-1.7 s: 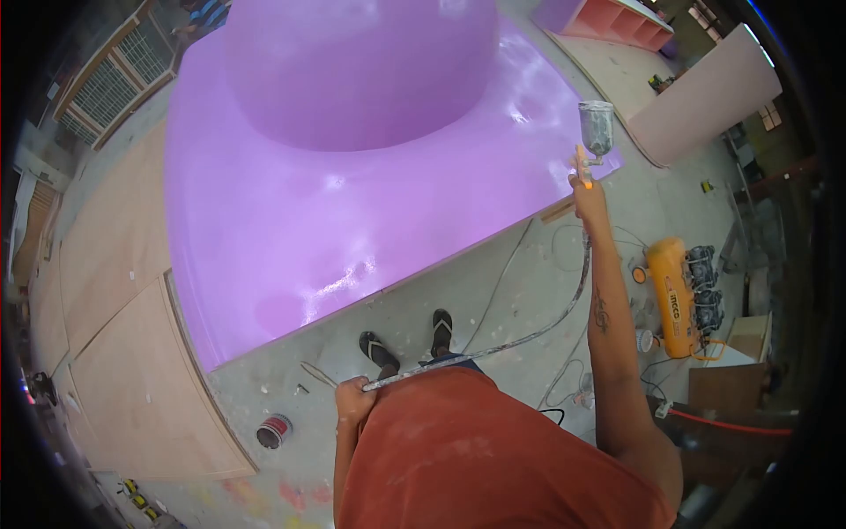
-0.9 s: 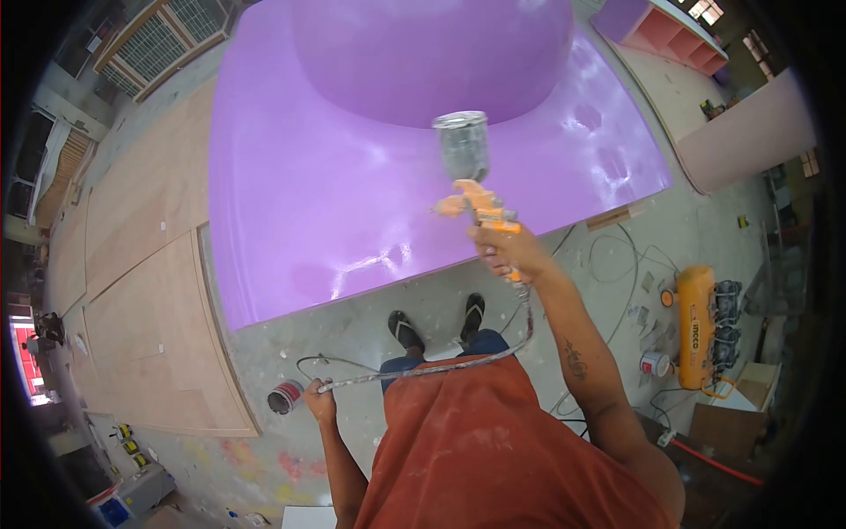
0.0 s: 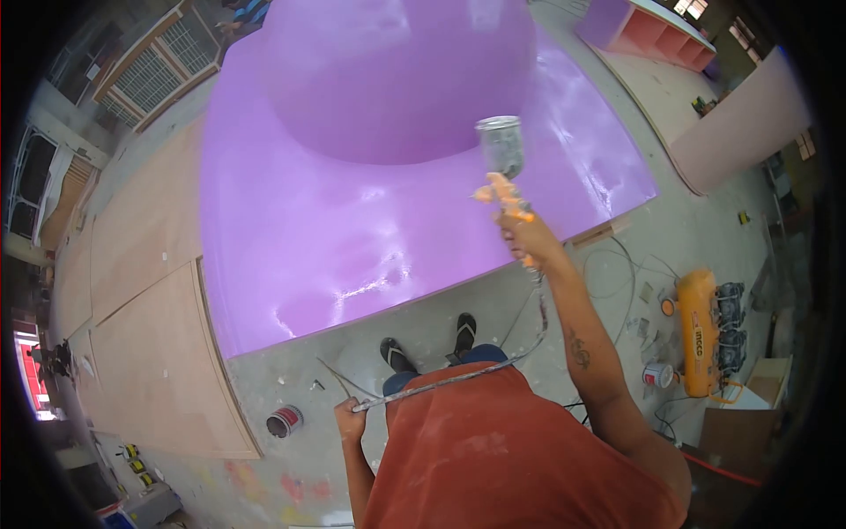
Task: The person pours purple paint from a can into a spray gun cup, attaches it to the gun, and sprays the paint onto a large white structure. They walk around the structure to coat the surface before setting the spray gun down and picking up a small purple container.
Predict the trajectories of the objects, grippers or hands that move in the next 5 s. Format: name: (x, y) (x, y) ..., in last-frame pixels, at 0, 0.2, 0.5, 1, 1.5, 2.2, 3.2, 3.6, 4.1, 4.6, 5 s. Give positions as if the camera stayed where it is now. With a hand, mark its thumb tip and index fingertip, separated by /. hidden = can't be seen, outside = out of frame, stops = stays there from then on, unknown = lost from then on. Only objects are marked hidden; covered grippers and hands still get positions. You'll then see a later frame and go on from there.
orange spray gun with metal cup: (504, 185) (391, 208) (411, 197) (636, 149) (671, 181) (661, 279) (726, 333) (747, 292) (746, 220) (733, 163) (718, 108)
paint-stained air hose: (463, 377) (426, 393) (427, 391) (562, 331) (589, 343) (551, 371) (627, 345) (659, 307) (681, 248) (667, 206) (673, 151)
left hand: (367, 402)/(358, 412) (344, 412)/(334, 423) (340, 410)/(329, 422) (442, 380)/(434, 383) (472, 373)/(462, 375) (465, 425)/(451, 422) (599, 376)/(587, 374) (637, 334)/(628, 332) (668, 262)/(662, 261) (679, 213)/(675, 214) (680, 171)/(676, 173)
right hand: (496, 217)/(503, 223) (395, 244)/(407, 245) (409, 234)/(422, 237) (623, 164)/(623, 172) (662, 195)/(659, 191) (651, 301)/(644, 304) (722, 347)/(720, 344) (745, 303)/(742, 300) (747, 231)/(743, 228) (736, 172)/(731, 169) (723, 117)/(719, 117)

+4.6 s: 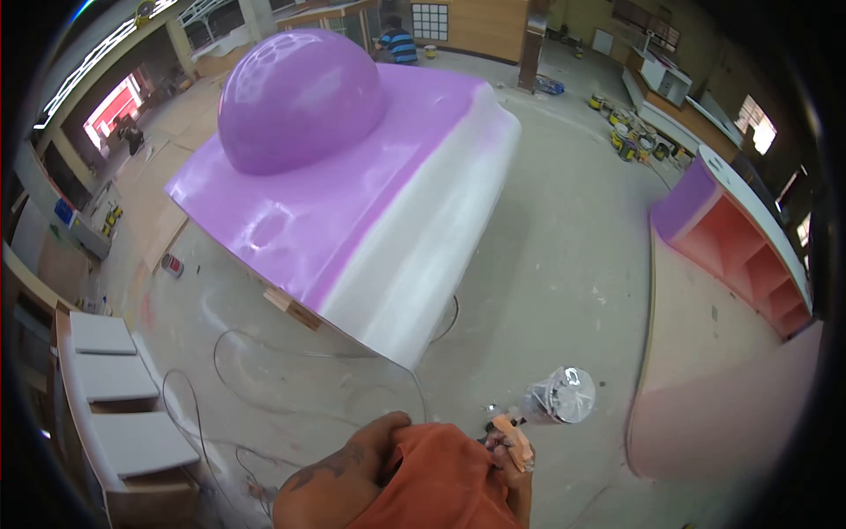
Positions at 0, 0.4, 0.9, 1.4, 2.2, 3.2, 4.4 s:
orange spray gun with metal cup: (521, 428) (653, 322) (672, 229) (649, 147) (345, 130) (369, 118) (600, 160)
paint-stained air hose: (423, 397) (546, 363) (617, 317) (576, 318) (369, 307) (401, 302) (572, 231)
left hand: (433, 423)/(434, 421) (514, 391)/(511, 391) (576, 318)/(569, 309) (550, 400)/(539, 406) (392, 455)/(382, 467) (370, 441)/(366, 446) (544, 280)/(541, 287)
right hand: (498, 444)/(500, 432) (646, 345)/(639, 340) (672, 245)/(663, 242) (647, 164)/(639, 164) (336, 144)/(340, 152) (363, 134)/(364, 144) (604, 169)/(602, 170)

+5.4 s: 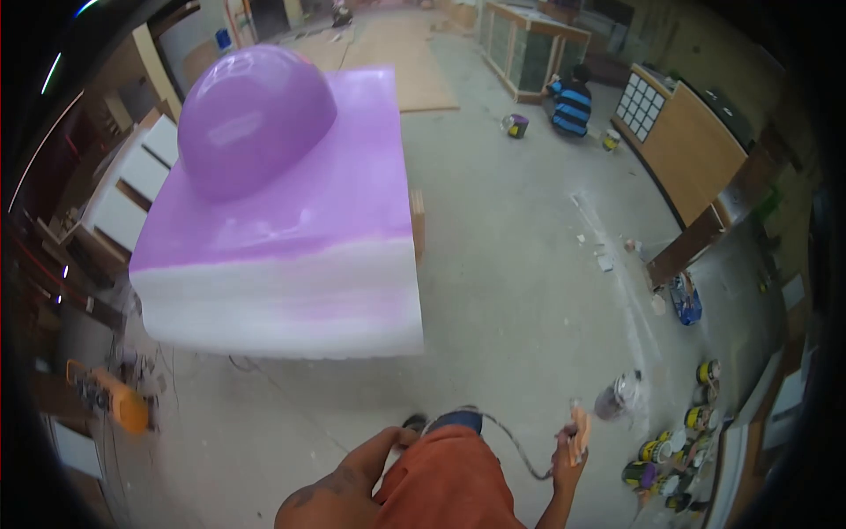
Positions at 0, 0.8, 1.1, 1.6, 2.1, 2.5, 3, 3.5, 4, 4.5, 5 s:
orange spray gun with metal cup: (587, 417) (653, 219) (646, 170) (602, 125) (579, 88) (555, 95) (550, 102) (551, 93) (574, 59) (579, 108) (565, 210)
paint-stained air hose: (500, 425) (587, 274) (590, 252) (577, 195) (573, 97) (520, 74) (518, 91) (546, 95) (583, 70) (558, 105) (537, 143)
paint can with purple top: (514, 126) (514, 126) (514, 126) (514, 126) (514, 126) (514, 126) (517, 126) (517, 110) (563, 124) (623, 222) (637, 322)
left hand: (422, 445)/(415, 447) (553, 297)/(546, 303) (568, 279)/(560, 286) (566, 223)/(564, 231) (546, 122)/(548, 128) (524, 103)/(526, 108) (517, 121)/(516, 125) (516, 105)/(516, 109) (577, 121)/(573, 127) (636, 215)/(632, 227) (651, 307)/(648, 324)
right hand: (562, 437)/(567, 429) (654, 235)/(651, 232) (649, 183)/(646, 181) (608, 133)/(605, 133) (579, 93)/(577, 91) (555, 95)/(553, 95) (544, 105)/(544, 105) (554, 94)/(550, 93) (581, 64)/(577, 64) (591, 111)/(587, 113) (585, 209)/(578, 216)

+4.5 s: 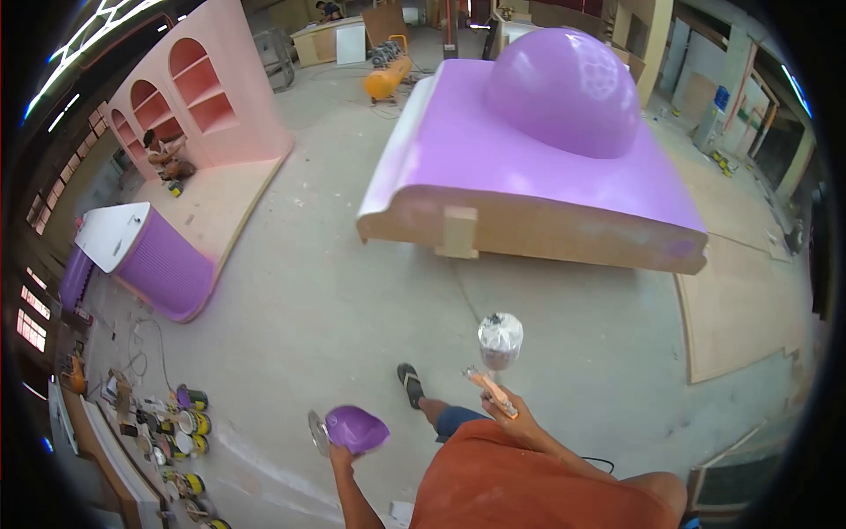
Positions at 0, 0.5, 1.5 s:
orange spray gun with metal cup: (493, 378) (315, 235) (287, 112)
paint-stained air hose: (469, 304) (382, 230) (299, 135)
paint can with purple top: (354, 430) (263, 367) (259, 166)
left hand: (344, 442)/(338, 430) (257, 374)/(253, 372) (252, 163)/(252, 164)
right hand: (486, 403)/(484, 395) (307, 250)/(309, 248) (277, 118)/(281, 118)

